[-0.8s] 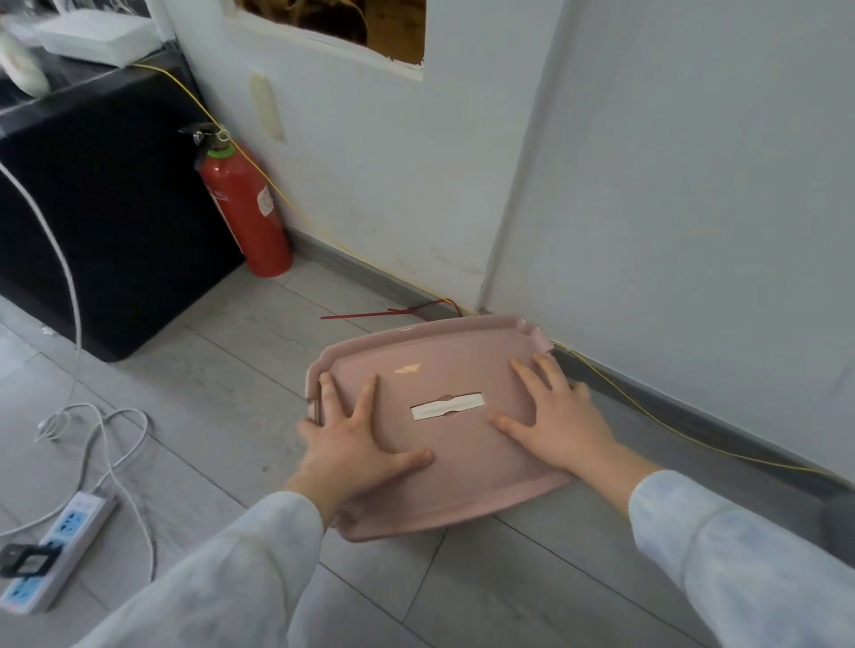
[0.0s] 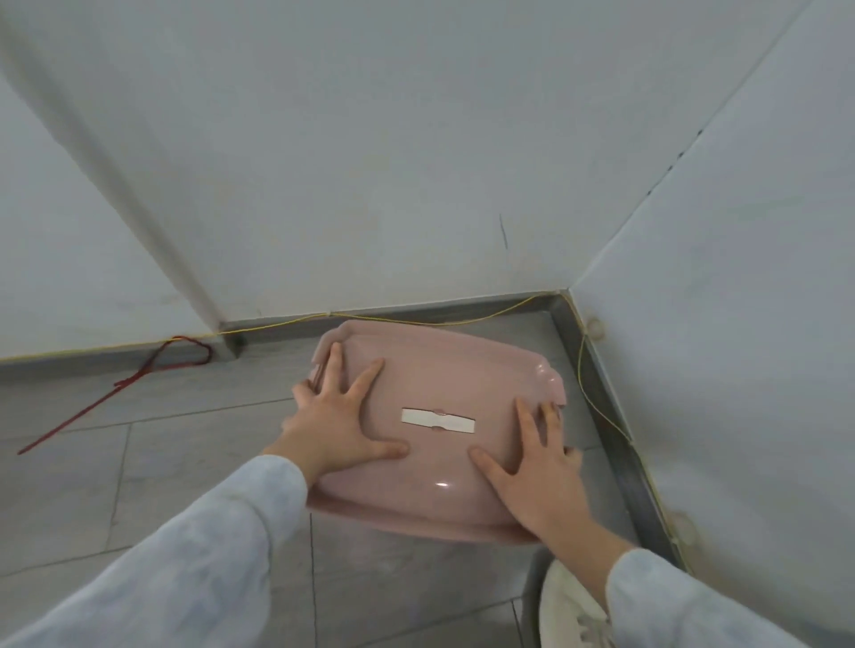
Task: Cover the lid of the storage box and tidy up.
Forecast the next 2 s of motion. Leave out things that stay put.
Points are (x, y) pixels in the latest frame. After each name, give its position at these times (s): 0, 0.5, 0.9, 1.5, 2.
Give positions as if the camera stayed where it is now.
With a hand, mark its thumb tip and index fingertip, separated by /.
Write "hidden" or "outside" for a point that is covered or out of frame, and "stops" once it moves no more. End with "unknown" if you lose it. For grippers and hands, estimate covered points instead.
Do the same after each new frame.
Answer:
storage box with pink lid: (437, 425) (480, 427) (483, 419) (569, 375) (590, 351)
left hand: (411, 450)/(381, 355) (446, 434)/(441, 354) (447, 480)/(422, 377) (508, 389)/(531, 316) (557, 392)/(555, 311)
right hand: (479, 446)/(524, 398) (506, 460)/(563, 424) (505, 448)/(533, 386) (578, 395)/(625, 366) (588, 363)/(644, 348)

